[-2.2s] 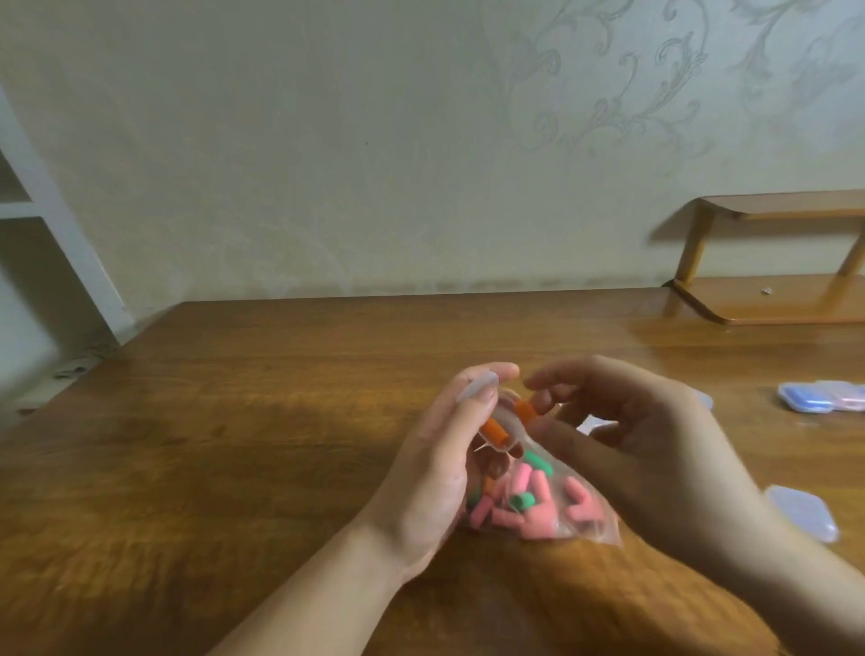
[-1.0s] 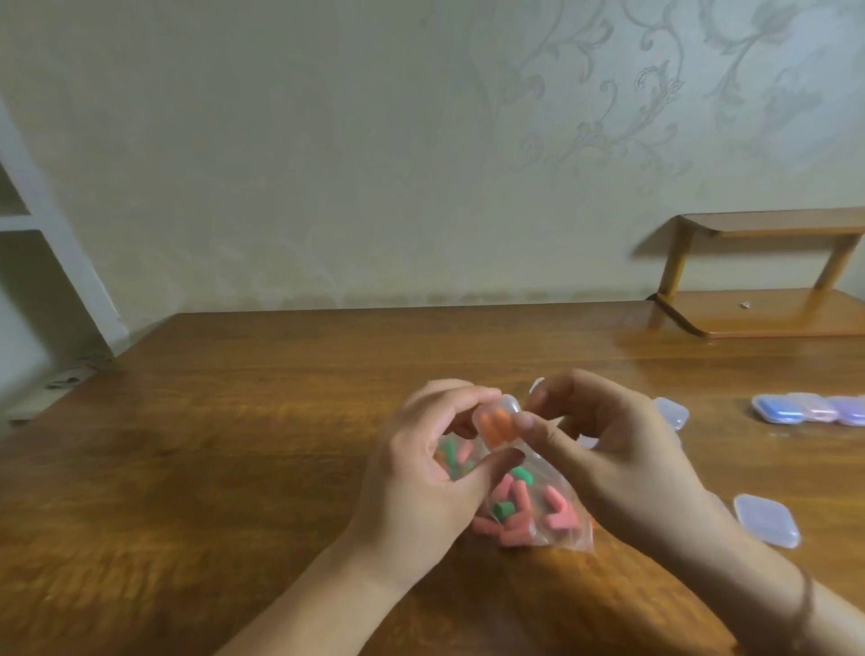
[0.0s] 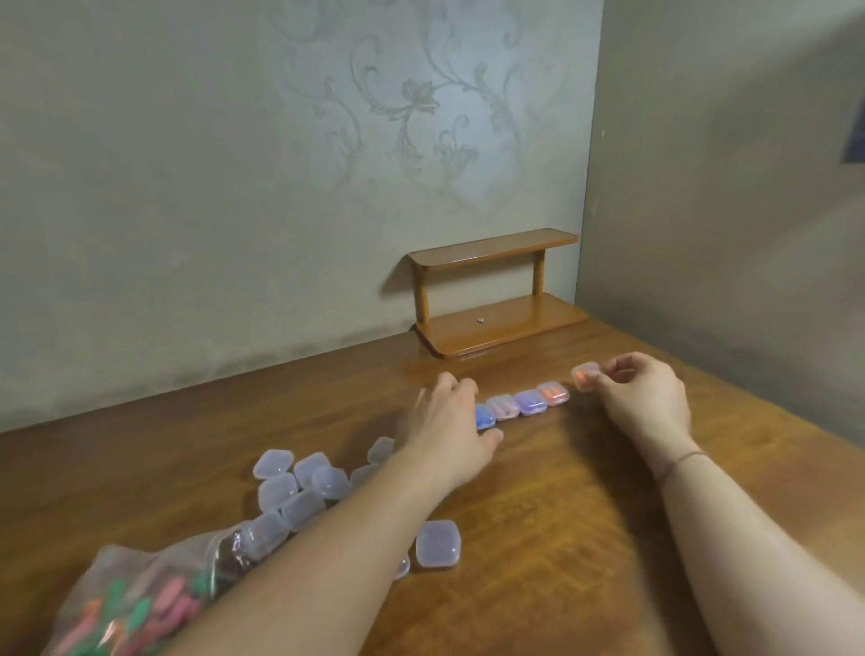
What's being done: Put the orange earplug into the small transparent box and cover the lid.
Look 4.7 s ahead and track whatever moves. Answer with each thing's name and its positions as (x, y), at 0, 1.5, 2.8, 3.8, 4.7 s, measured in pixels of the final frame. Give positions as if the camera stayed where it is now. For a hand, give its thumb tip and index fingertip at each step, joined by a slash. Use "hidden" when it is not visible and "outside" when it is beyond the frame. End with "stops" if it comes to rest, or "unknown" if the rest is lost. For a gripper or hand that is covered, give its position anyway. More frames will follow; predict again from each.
small transparent box: (585, 375) (474, 413) hidden hidden hidden
small transparent box: hidden hidden (33, 606) (32, 614) outside
clear bag of earplugs: (146, 602) (135, 636) outside outside outside
orange earplug: (587, 375) (475, 412) hidden hidden hidden
left hand: (502, 423)/(478, 385) outside/(174, 516) (0, 649)/(82, 563) outside/(77, 565) outside/(0, 576)
right hand: (582, 366)/(600, 370) (286, 510)/(285, 508) outside/(43, 566) (49, 605)/(86, 591) (131, 613)/(152, 635)

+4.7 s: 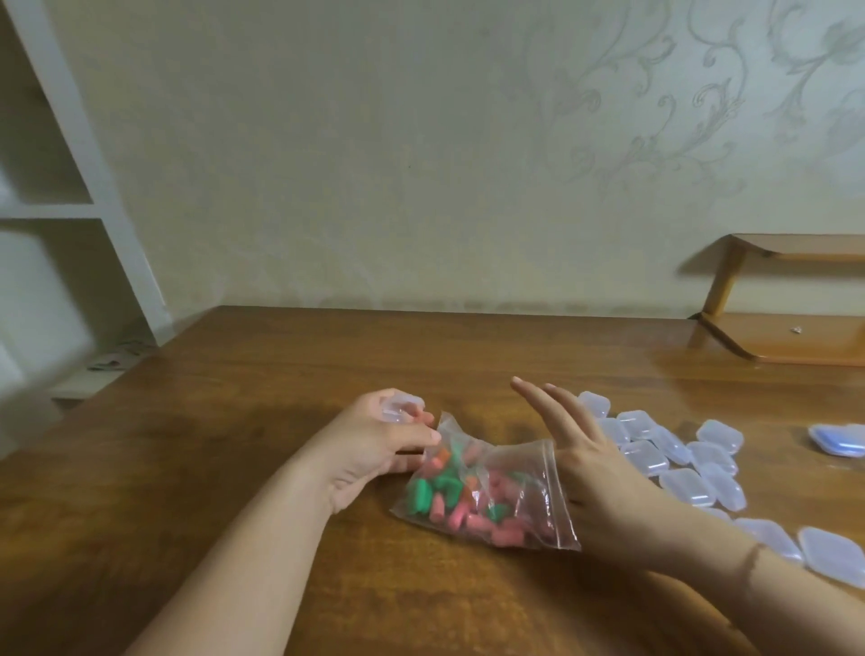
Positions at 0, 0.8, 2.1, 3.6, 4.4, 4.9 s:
small transparent box: (401, 407) (448, 424) (475, 408) (445, 422) (460, 433) (447, 419)
clear bag of earplugs: (487, 491) (553, 502) (559, 502) (540, 506) (537, 501) (654, 529)
orange earplug: hidden hidden (621, 397) (449, 426) (463, 438) (452, 425)
orange earplug: hidden hidden hidden (499, 478) (518, 471) hidden
left hand: (442, 439)/(434, 414) (492, 452)/(481, 433) (470, 372)/(503, 398) (496, 458)/(466, 386) (511, 469)/(485, 395) (496, 454)/(473, 389)
right hand: (561, 484)/(559, 508) (551, 484)/(526, 435) (595, 411)/(595, 411) (584, 480)/(572, 498) (529, 481)/(517, 427) (640, 525)/(596, 487)

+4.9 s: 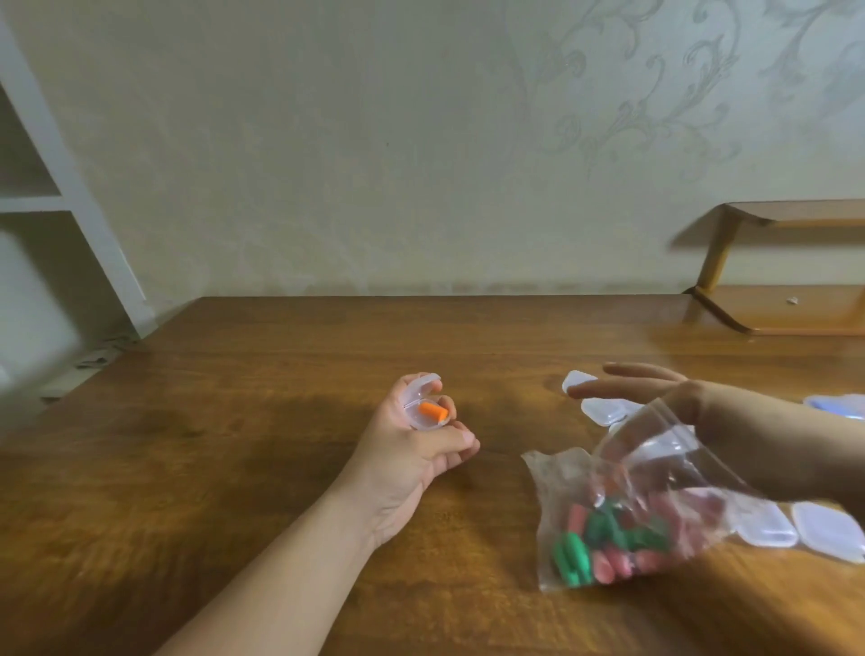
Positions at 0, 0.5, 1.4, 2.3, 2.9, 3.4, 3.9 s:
small transparent box: (427, 404) (438, 395) (482, 413) (475, 412) (473, 407) (481, 412) (488, 416)
clear bag of earplugs: (632, 514) (618, 532) stops
orange earplug: (432, 410) (442, 401) (478, 428) (471, 430) (475, 429) (481, 433) (487, 436)
orange earplug: hidden hidden (515, 396) (514, 394) (514, 399) (504, 408) (492, 418)
left hand: (479, 439)/(454, 372) (437, 363)/(462, 374) (470, 377)/(514, 383) (453, 386)/(496, 374) (460, 389)/(497, 372) unknown
right hand: (624, 508)/(580, 470) (705, 374)/(725, 366) (495, 421)/(505, 399) (526, 399)/(525, 389) (489, 433)/(473, 423) unknown

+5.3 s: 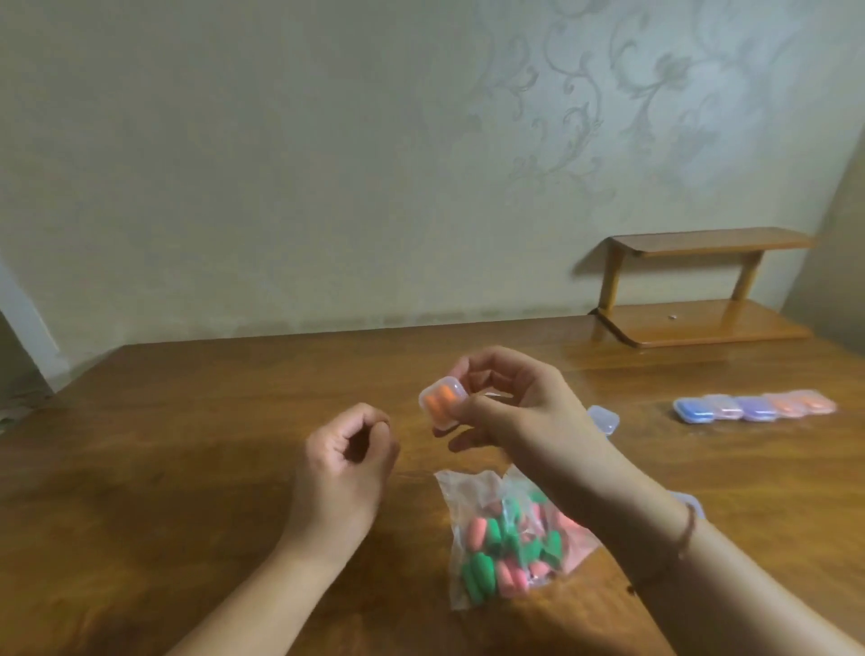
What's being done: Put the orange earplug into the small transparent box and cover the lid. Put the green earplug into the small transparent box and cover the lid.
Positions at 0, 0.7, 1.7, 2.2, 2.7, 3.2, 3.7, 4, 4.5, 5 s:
small transparent box: (445, 402) (860, 383) (848, 400) (848, 400) (848, 400) hidden hidden hidden hidden hidden
small transparent box: (636, 509) (636, 509) (636, 509) (636, 509) (578, 485) (435, 444) (445, 465) (447, 474) (446, 469) (408, 465)
clear bag of earplugs: (514, 538) (514, 538) (539, 528) (554, 522) (409, 521) (427, 532) stops
orange earplug: (437, 407) (852, 384) (844, 401) (844, 401) (844, 401) hidden hidden hidden hidden hidden
orange earplug: (449, 396) outside (854, 399) (854, 399) (854, 399) hidden hidden hidden hidden hidden
left hand: (389, 424)/(398, 453) (842, 449)/(831, 410) outside/(826, 364) (558, 624)/(559, 424) (409, 560)/(430, 428) (441, 469)/(446, 426) (454, 481)/(454, 424) (460, 493)/(446, 415) (450, 487)/(430, 396) (424, 470)/(449, 430)
right hand: (443, 400)/(445, 391) (860, 382)/(854, 365) outside (666, 564)/(650, 493) (580, 529)/(576, 479) (418, 469)/(423, 417) (473, 465)/(475, 463) (471, 473)/(475, 466) (472, 466)/(477, 460) (451, 434)/(442, 396)

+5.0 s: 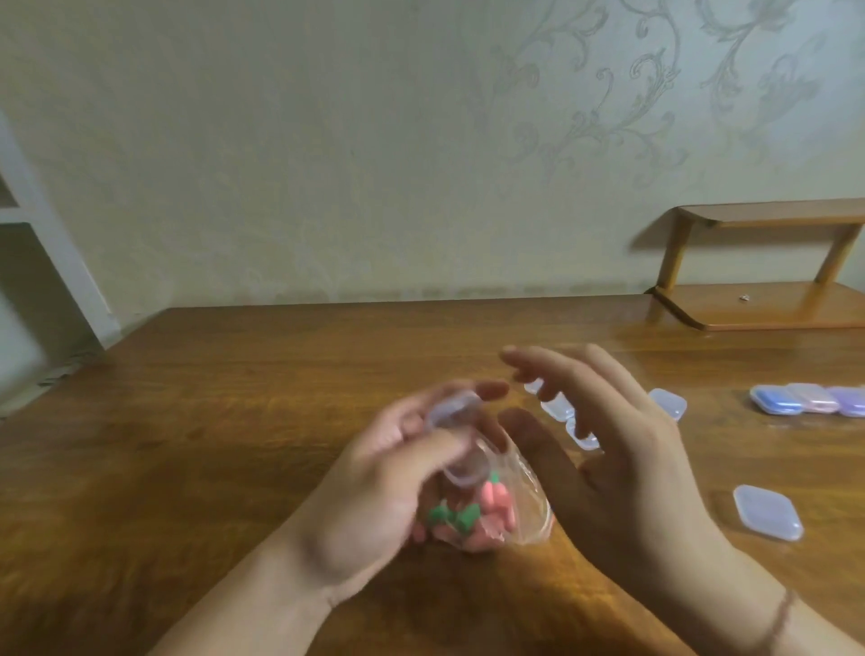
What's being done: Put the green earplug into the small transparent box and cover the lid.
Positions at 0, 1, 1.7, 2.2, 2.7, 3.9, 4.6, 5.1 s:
small transparent box: (459, 436) (386, 417) (422, 411) (456, 414) (472, 433) (429, 411) (452, 417) (473, 439)
clear bag of earplugs: (480, 509) (450, 509) (459, 515) (459, 515) (459, 515) (470, 502) (494, 508) (494, 508)
green earplug: hidden hidden (522, 420) (517, 397) (462, 455) (426, 435) (450, 442) (472, 464)
green earplug: hidden hidden hidden hidden hidden hidden (539, 410) (493, 434)
left hand: (481, 441)/(512, 398) (348, 358)/(418, 390) (396, 375)/(450, 377) (428, 391)/(472, 369) (447, 403)/(493, 383) (402, 380)/(445, 369) (422, 400)/(473, 386) (452, 413)/(498, 393)
right hand: (515, 402)/(504, 360) (474, 519)/(491, 515) (531, 426)/(526, 419) (542, 434)/(533, 394) (470, 491)/(490, 472) (509, 478)/(501, 485) (562, 410)/(537, 408) (508, 477)/(506, 433)

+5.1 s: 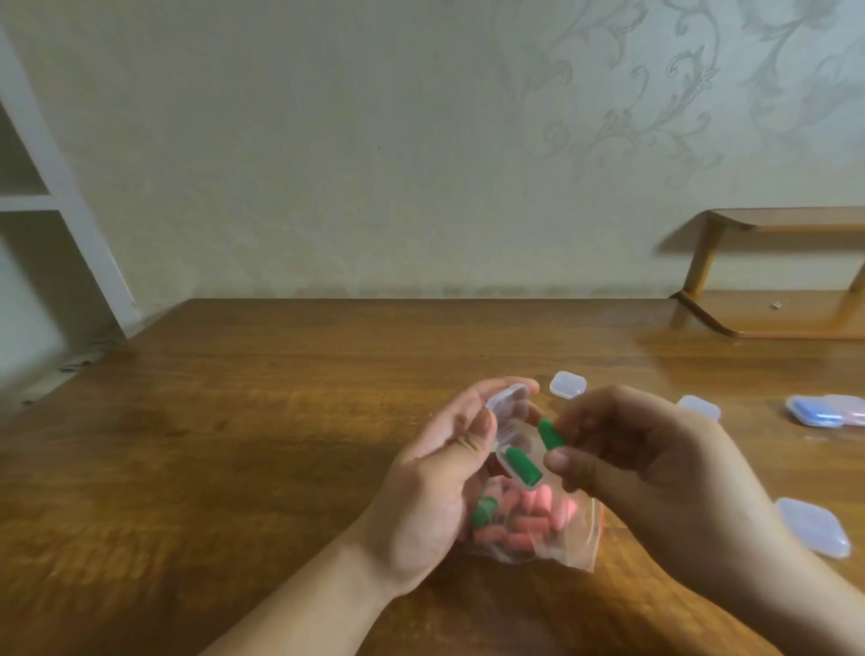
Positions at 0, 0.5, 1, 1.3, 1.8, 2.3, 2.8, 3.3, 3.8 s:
small transparent box: (516, 440) (520, 434) (539, 442) (538, 443) (551, 447) (626, 411) outside outside outside
small transparent box: (814, 527) (814, 527) (814, 527) (814, 527) (814, 527) (814, 527) (814, 527) (817, 531) (659, 388)
green earplug: (523, 465) (531, 461) (542, 457) (539, 460) (547, 455) (619, 422) outside outside outside
green earplug: (550, 436) (538, 442) (551, 443) (549, 445) (558, 437) (634, 412) outside outside outside
left hand: (491, 412)/(537, 394) (495, 410)/(538, 390) (511, 426)/(554, 397) (507, 423)/(554, 394) (567, 488)/(560, 393) (594, 454)/(551, 352) outside/(805, 410) outside/(799, 494) (689, 423)/(665, 367)
right hand: (553, 480)/(549, 435) (583, 417)/(555, 407) (525, 479)/(534, 408) (525, 481)/(531, 412) (561, 444)/(539, 393) (573, 457)/(608, 423) (826, 429)/(864, 402) (864, 420)/outside (710, 373)/(657, 365)

